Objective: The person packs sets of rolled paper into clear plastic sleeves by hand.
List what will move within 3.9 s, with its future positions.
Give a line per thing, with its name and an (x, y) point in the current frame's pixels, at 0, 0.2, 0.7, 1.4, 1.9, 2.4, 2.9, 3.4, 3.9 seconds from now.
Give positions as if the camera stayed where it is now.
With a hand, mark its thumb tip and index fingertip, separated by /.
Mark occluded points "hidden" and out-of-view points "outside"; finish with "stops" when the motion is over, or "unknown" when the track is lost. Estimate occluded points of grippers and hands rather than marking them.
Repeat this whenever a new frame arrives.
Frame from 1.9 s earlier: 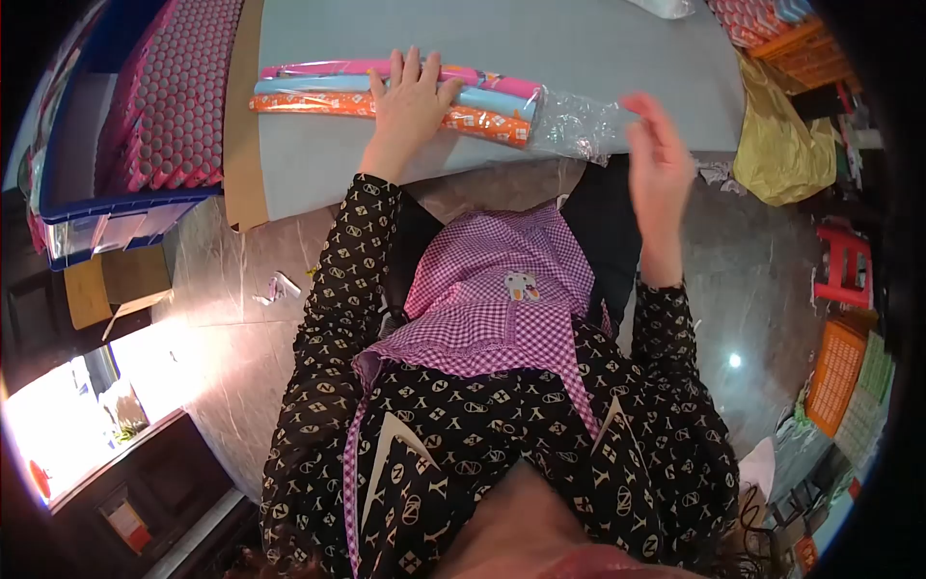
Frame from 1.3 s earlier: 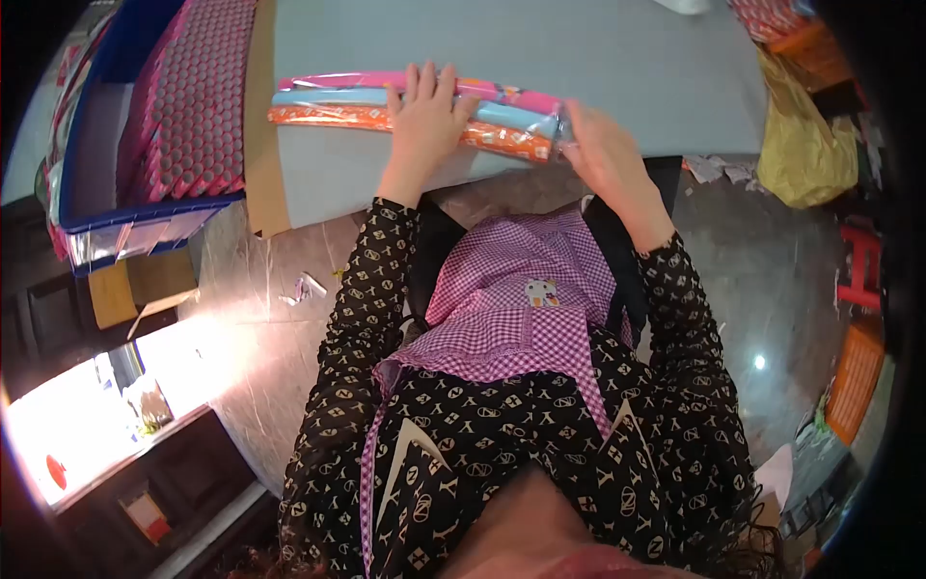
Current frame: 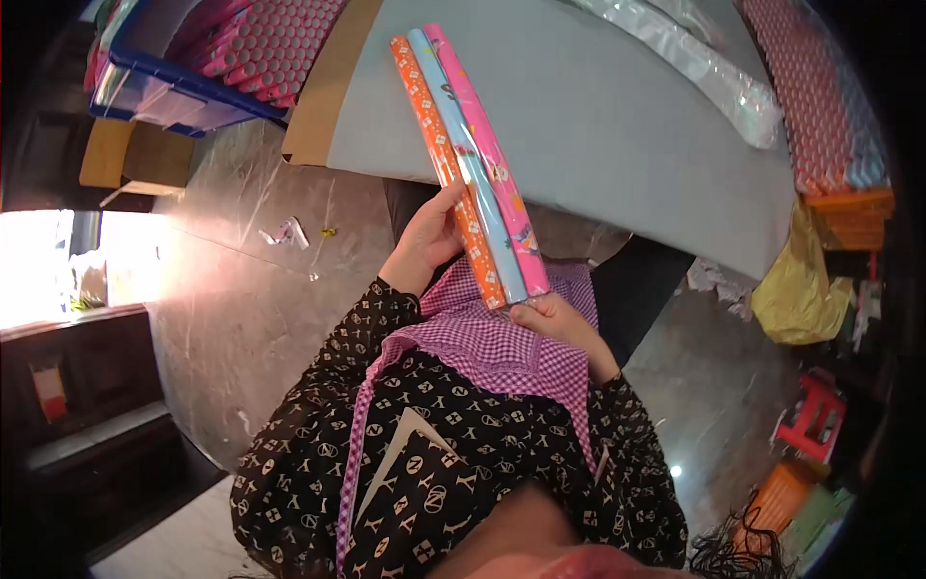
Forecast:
three paper rolls in a clear plastic sleeve: (472, 156) (485, 158) (490, 142) (482, 99) (485, 92) (502, 104) (492, 102) (493, 106) (477, 105)
left hand: (459, 179)/(481, 180) (470, 185)/(492, 181) (496, 173)/(515, 175) (509, 98)/(503, 71) (516, 99)/(508, 67) (515, 102)/(505, 72) (516, 102)/(503, 70) (518, 105)/(507, 73) (513, 102)/(496, 73)
right hand: (512, 312)/(511, 329) (552, 299)/(550, 321) (608, 259)/(601, 293) (610, 186)/(617, 209) (699, 164)/(710, 160) (681, 191)/(689, 200) (668, 185)/(659, 183) (635, 174)/(637, 184) (624, 169)/(625, 175)

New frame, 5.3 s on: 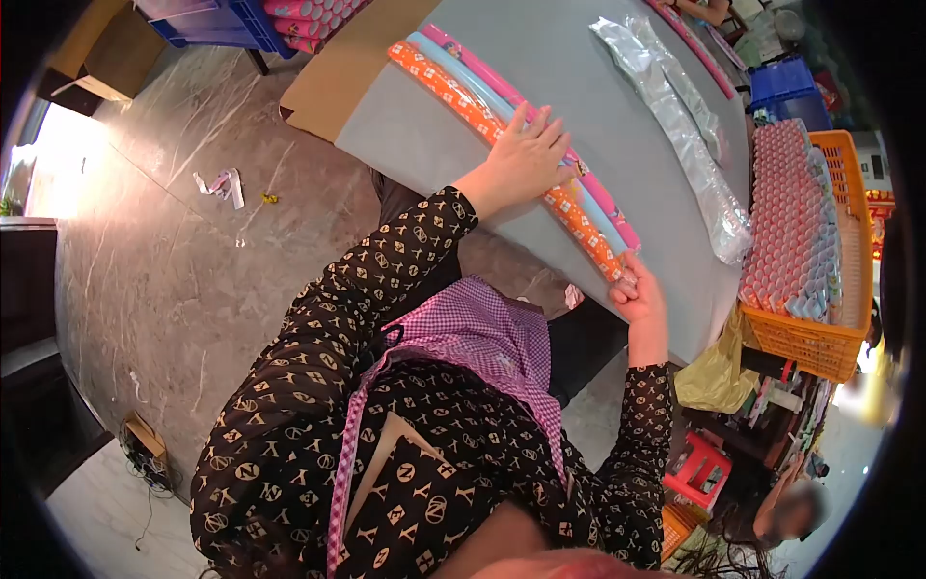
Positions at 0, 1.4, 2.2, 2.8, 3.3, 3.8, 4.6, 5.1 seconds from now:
three paper rolls in a clear plastic sleeve: (527, 146) (552, 187) (522, 185) (521, 174) (512, 179) (537, 185) (534, 181) (530, 173)
left hand: (568, 172)/(565, 136) (547, 182)/(551, 148) unknown
right hand: (627, 250)/(629, 261) (632, 259)/(623, 257) (626, 253)/(618, 259) (616, 271)/(610, 272) (616, 266)/(610, 275) (615, 278)/(609, 278) (605, 283)/(600, 291) (607, 277)/(606, 286)

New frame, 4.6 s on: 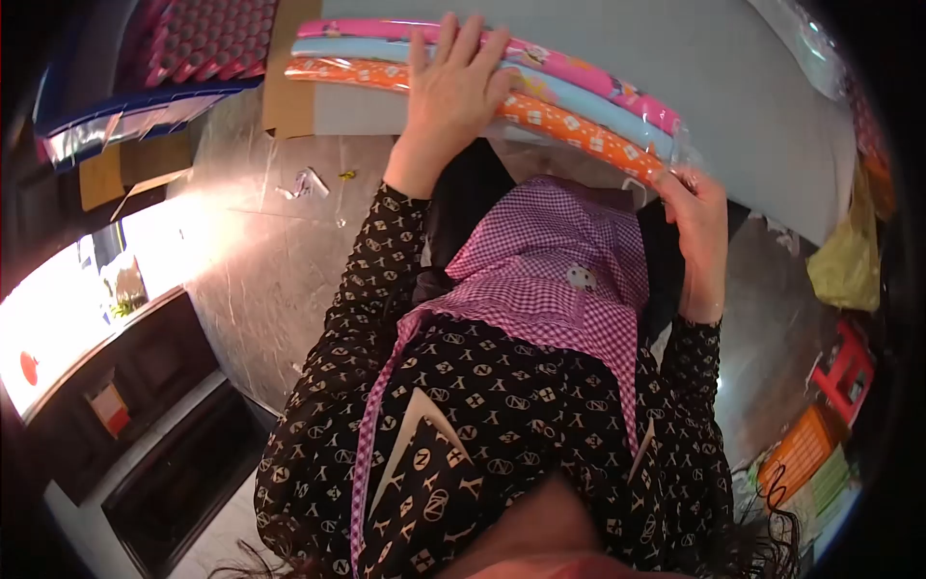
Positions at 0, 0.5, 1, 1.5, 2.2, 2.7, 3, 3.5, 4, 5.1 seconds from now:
left hand: (505, 70)/(500, 29) (522, 78)/(500, 30) (523, 79)/(501, 30) (531, 79)/(508, 30) stops
right hand: (656, 170)/(655, 181) (658, 160)/(661, 173) (656, 159)/(660, 175) (675, 143)/(670, 141) (668, 135)/(666, 147) (669, 135)/(665, 147) (669, 133)/(665, 147) (669, 132)/(664, 145) (670, 132)/(665, 144) (676, 145)/(676, 161)

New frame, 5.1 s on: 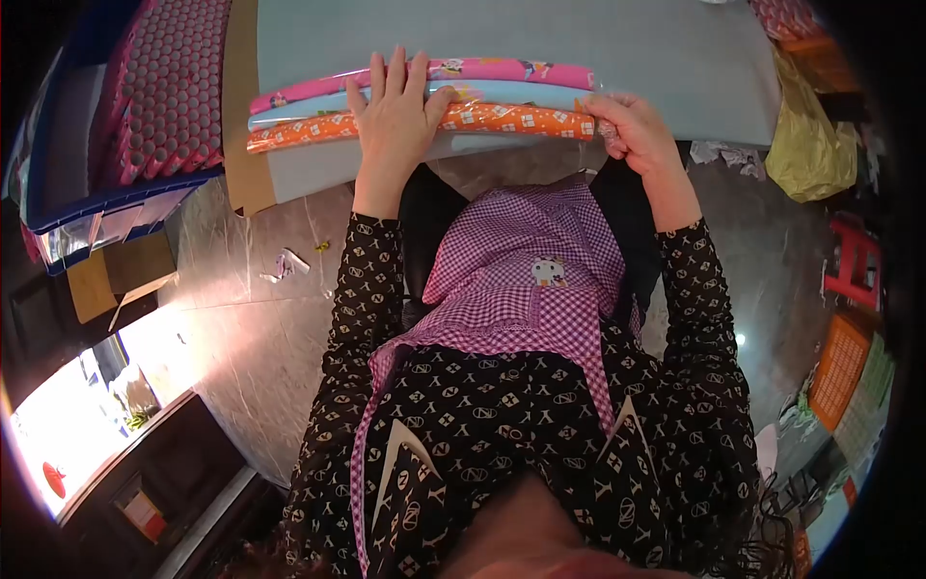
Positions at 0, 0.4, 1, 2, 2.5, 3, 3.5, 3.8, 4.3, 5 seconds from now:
three paper rolls in a clear plastic sleeve: (422, 97) (424, 98) (417, 99) (416, 97) (414, 97) (420, 100) (434, 99) (430, 98) (418, 115) (422, 125)
left hand: (448, 91)/(419, 57) (449, 92)/(420, 58) (451, 93)/(420, 57) (452, 93)/(420, 58) (449, 92)/(421, 55) (449, 94)/(420, 59) (452, 96)/(425, 59) (448, 97)/(423, 59) (423, 96)/(403, 66) (342, 116)/(350, 96)
right hand: (590, 99)/(597, 113) (600, 82)/(603, 95) (589, 78)/(598, 92) (590, 101)/(595, 114) (590, 100)/(600, 116) (651, 105)/(644, 111) (612, 151)/(614, 78) (613, 130)/(617, 85) (610, 167)/(613, 157) (619, 176)/(617, 187)

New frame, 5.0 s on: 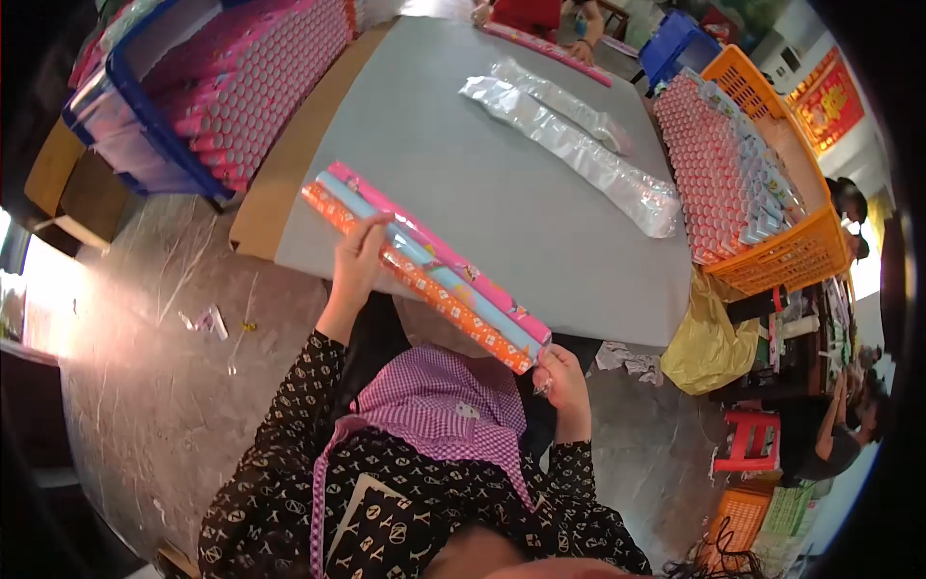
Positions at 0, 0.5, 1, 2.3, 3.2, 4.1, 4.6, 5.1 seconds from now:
three paper rolls in a clear plastic sleeve: (427, 266) (416, 279) (398, 289) (355, 283) (422, 272) (427, 251) (429, 223) (430, 225)
left hand: (382, 229)/(392, 218) (357, 259)/(378, 264) (338, 249)/(381, 238) (329, 235)/(354, 223) (361, 224)/(394, 218) (472, 291)/(470, 252) (480, 274)/(483, 240) (481, 263)/(483, 230)
right hand: (542, 349)/(538, 357) (535, 370)/(519, 374) (490, 426)/(491, 424) (487, 422)/(493, 416) (497, 381)/(491, 388) (518, 333)/(509, 346) (502, 317)/(497, 322) (512, 324)/(516, 317)

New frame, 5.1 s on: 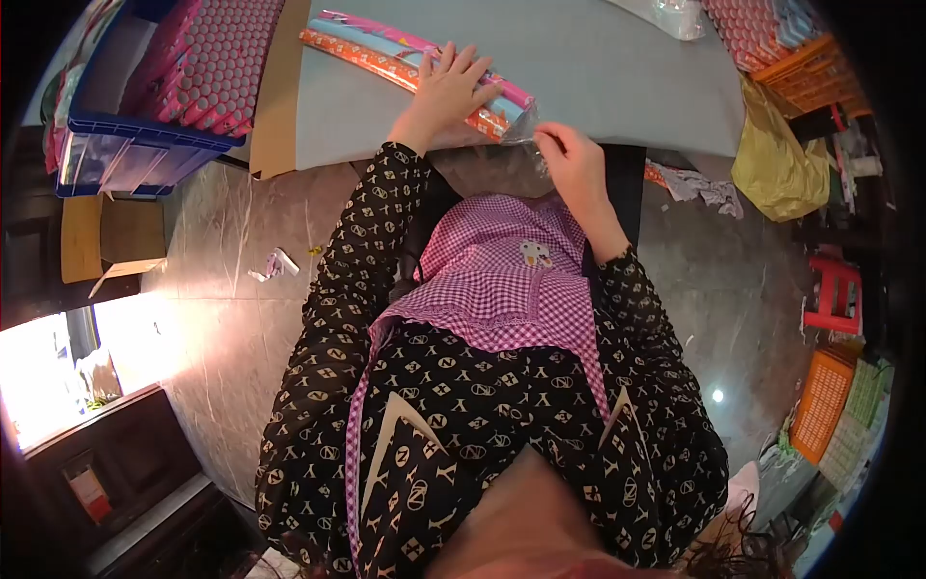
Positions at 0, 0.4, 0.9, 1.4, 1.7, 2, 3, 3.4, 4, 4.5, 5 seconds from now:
three paper rolls in a clear plastic sleeve: (422, 68) (416, 66) (411, 62) (407, 62) (406, 61) (407, 61) (405, 56) (405, 49) (395, 29) (382, 14) hidden
left hand: (496, 90)/(487, 59) (493, 88)/(482, 56) (496, 88)/(484, 59) (499, 90)/(484, 59) (499, 91)/(483, 60) (498, 91)/(484, 60) (497, 92)/(483, 59) (495, 81)/(480, 49) (478, 54)/(464, 29) outside unknown
right hand: (544, 135)/(547, 128) (513, 120)/(519, 123) (512, 117)/(519, 130) (511, 116)/(517, 123) (512, 115)/(521, 123) (512, 114)/(521, 122) (514, 119)/(515, 130) (535, 125)/(536, 119) (580, 78)/(579, 74) stops

